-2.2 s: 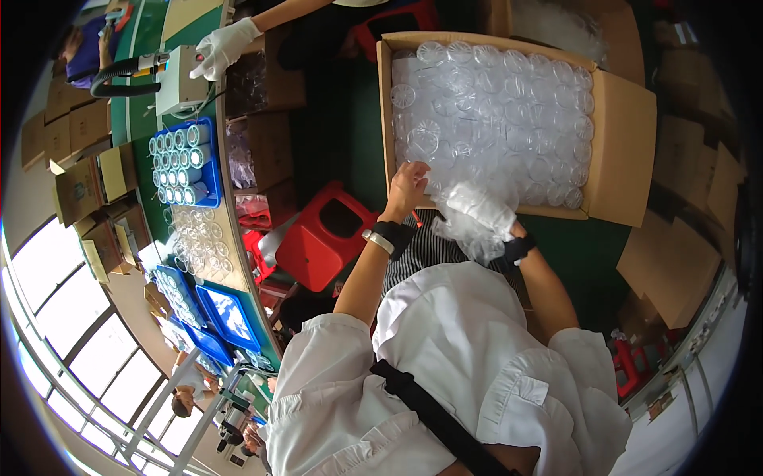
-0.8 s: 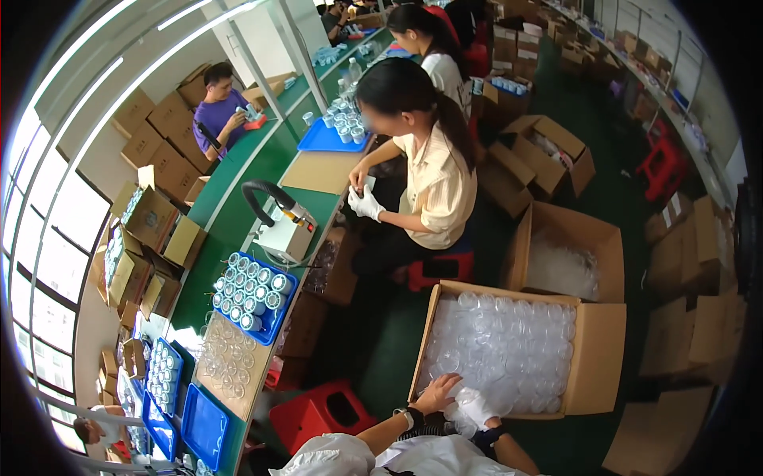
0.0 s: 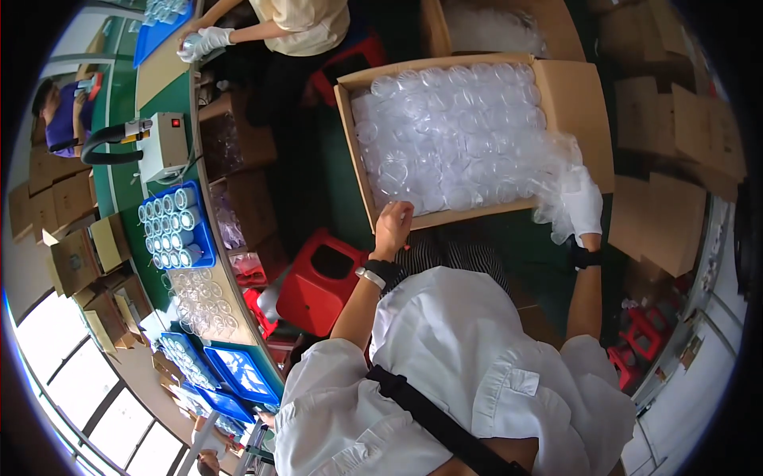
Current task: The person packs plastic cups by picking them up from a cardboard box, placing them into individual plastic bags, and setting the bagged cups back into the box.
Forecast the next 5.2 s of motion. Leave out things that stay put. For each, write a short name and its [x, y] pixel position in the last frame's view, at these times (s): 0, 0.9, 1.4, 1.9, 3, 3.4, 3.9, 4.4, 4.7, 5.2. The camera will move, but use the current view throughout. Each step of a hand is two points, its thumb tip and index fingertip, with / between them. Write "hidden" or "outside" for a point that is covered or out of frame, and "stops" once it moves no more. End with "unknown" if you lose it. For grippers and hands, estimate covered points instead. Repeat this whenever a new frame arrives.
bunch of clear plastic bags: [557, 190] [482, 222] [491, 205] [442, 136] hidden hidden hidden hidden hidden hidden
bunch of clear plastic bags: hidden hidden hidden hidden hidden hidden hidden [369, 111] [386, 110] [396, 106]
clear plastic cup: hidden hidden hidden hidden [407, 89] [407, 89] [407, 89] [407, 89] [410, 90] [432, 94]
left hand: [409, 213]/[409, 209] [453, 212]/[447, 187] [445, 217]/[419, 179] [433, 138]/[437, 125] [383, 127]/[377, 117] [382, 102]/[384, 93] [382, 107]/[385, 100] [336, 110]/[330, 109] [387, 103]/[375, 91] [435, 103]/[413, 88]
right hand: [570, 175]/[571, 170] [466, 217]/[455, 206] [464, 192]/[453, 182] [442, 141]/[440, 127] [512, 44]/[497, 28] [469, 69]/[451, 52] [389, 105]/[365, 89] [419, 86]/[399, 76] [420, 93]/[405, 78] [437, 100]/[414, 80]

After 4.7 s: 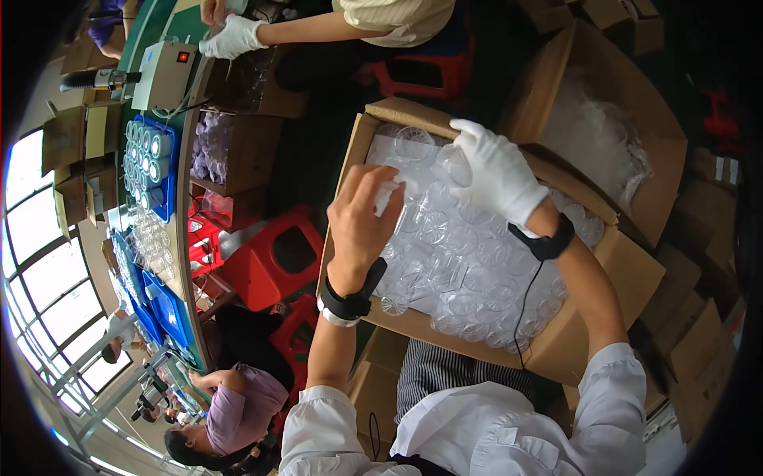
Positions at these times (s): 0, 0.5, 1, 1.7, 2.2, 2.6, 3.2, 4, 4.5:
bunch of clear plastic bags: [391, 200] [413, 193] [420, 200] [420, 213] [411, 187] [322, 253] [374, 264] [379, 264] [420, 225]
clear plastic cup: [454, 164] [469, 206] [480, 195] [470, 177] [451, 159] [450, 153] hidden hidden hidden
clear plastic cup: hidden hidden hidden hidden hidden hidden [489, 192] [468, 210] [441, 208]
left hand: [402, 187]/[393, 166] [465, 218]/[451, 183] [449, 219]/[447, 215] [444, 197]/[438, 189] [397, 173]/[392, 173] [259, 284]/[256, 282] [389, 244]/[383, 232] [448, 229]/[454, 216] [426, 229]/[422, 225]
right hand: [463, 178]/[459, 148] [466, 227]/[461, 171] [490, 209]/[470, 168] [478, 174]/[464, 148] [450, 171]/[434, 145] [464, 198]/[455, 181] [494, 206]/[484, 182] [481, 218]/[474, 180] [451, 216]/[445, 174]

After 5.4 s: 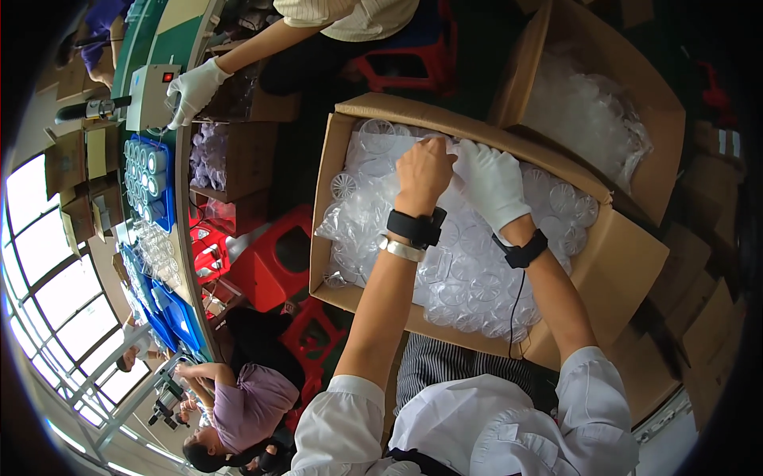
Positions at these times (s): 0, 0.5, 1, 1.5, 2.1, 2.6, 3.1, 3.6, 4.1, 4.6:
bunch of clear plastic bags: [367, 208] [379, 217] [388, 214] [340, 221] [383, 234] [382, 224] [382, 226] [388, 225] [431, 298] [396, 313]
clear plastic cup: [459, 157] [452, 158] [442, 169] [461, 157] stops
left hand: [446, 155]/[442, 150] [443, 179]/[440, 175] [417, 171]/[414, 173] [281, 248]/[280, 261] [456, 222]/[453, 217] [448, 216]/[432, 191] [443, 199]/[428, 179] [428, 227]/[424, 226] [399, 381]/[395, 357] [370, 322]/[378, 285]
right hand: [460, 172]/[470, 146] [458, 177]/[452, 144] [436, 178]/[430, 141] [488, 189]/[486, 181] [474, 213]/[471, 203] [487, 196]/[481, 175] [482, 203]/[472, 180] [429, 219]/[424, 180] [400, 381]/[389, 361] [449, 335]/[444, 304]

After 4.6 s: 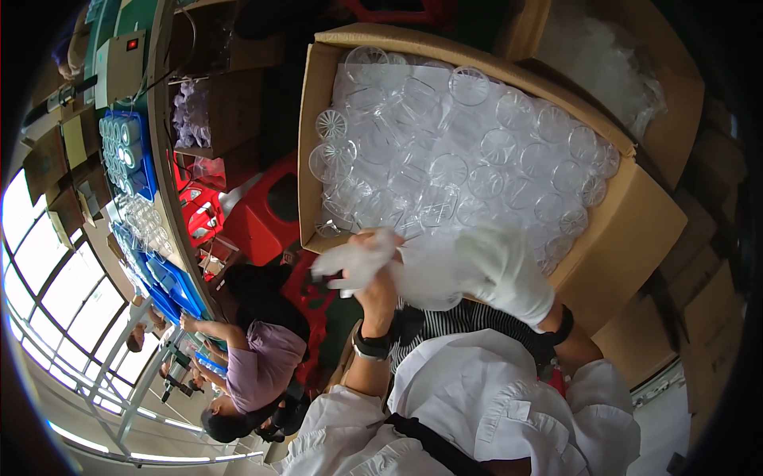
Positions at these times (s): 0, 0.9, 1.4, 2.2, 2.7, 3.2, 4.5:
bunch of clear plastic bags: [399, 267] [393, 241] [352, 233] [435, 242] [493, 230] [394, 269] [511, 209]
left hand: [369, 279]/[378, 233] [419, 233]/[393, 198] [355, 226]/[325, 210] [425, 224]/[431, 207] [478, 227]/[476, 211] [379, 242]/[385, 235] [507, 185]/[500, 166]
right hand: [460, 292]/[455, 256] [427, 206]/[408, 158] [466, 159]/[457, 122] [511, 185]/[506, 165] [511, 223]/[498, 208] [467, 205]/[466, 176] [546, 181]/[522, 184]

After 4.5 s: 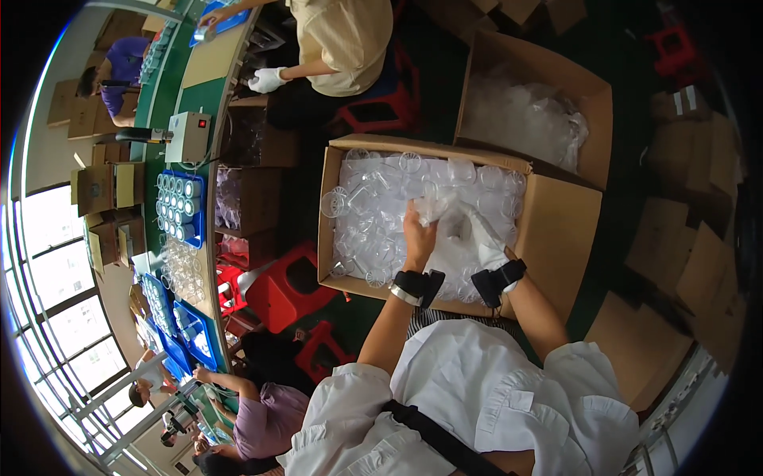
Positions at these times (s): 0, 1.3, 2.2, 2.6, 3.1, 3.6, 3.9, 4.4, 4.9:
bunch of clear plastic bags: [444, 226] [418, 233] [442, 185] [409, 188] [403, 204] [407, 206] [396, 247] [363, 279] [456, 214]
left hand: [437, 212]/[430, 202] [414, 229]/[406, 214] [435, 190]/[430, 181] [407, 198]/[401, 188] [398, 204]/[393, 187] [397, 203]/[390, 188] [396, 252]/[392, 230] [357, 263]/[359, 263] [449, 219]/[449, 206]
right hand: [461, 203]/[450, 212] [474, 177]/[471, 188] [455, 193]/[456, 177] [434, 192]/[431, 169] [456, 184]/[448, 173] [436, 189]/[432, 162] [425, 259]/[417, 212] [440, 230]/[431, 222] [468, 209]/[462, 202]

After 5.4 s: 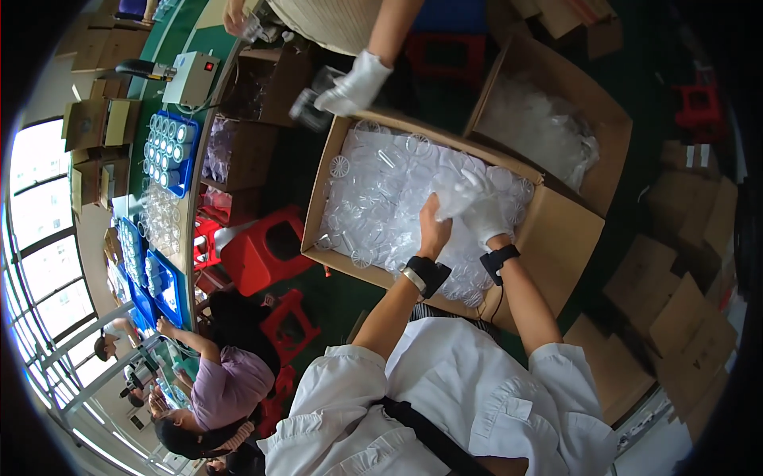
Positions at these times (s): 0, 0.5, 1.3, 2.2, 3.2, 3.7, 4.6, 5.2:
bunch of clear plastic bags: [457, 200] [397, 202] [418, 226] [400, 207] [400, 240] [407, 229] [412, 197] [391, 193]
left hand: [447, 212]/[449, 198] [392, 193]/[395, 193] [419, 220]/[421, 214] [396, 195]/[398, 188] [395, 248]/[399, 247] [409, 224]/[409, 224] [411, 209]/[409, 203] [395, 199]/[395, 186]
right hand: [459, 198]/[460, 181] [476, 198]/[472, 183] [458, 216]/[452, 187] [440, 182]/[436, 160] [471, 202]/[465, 199] [454, 220]/[464, 200] [437, 209]/[446, 180] [442, 190]/[446, 167]

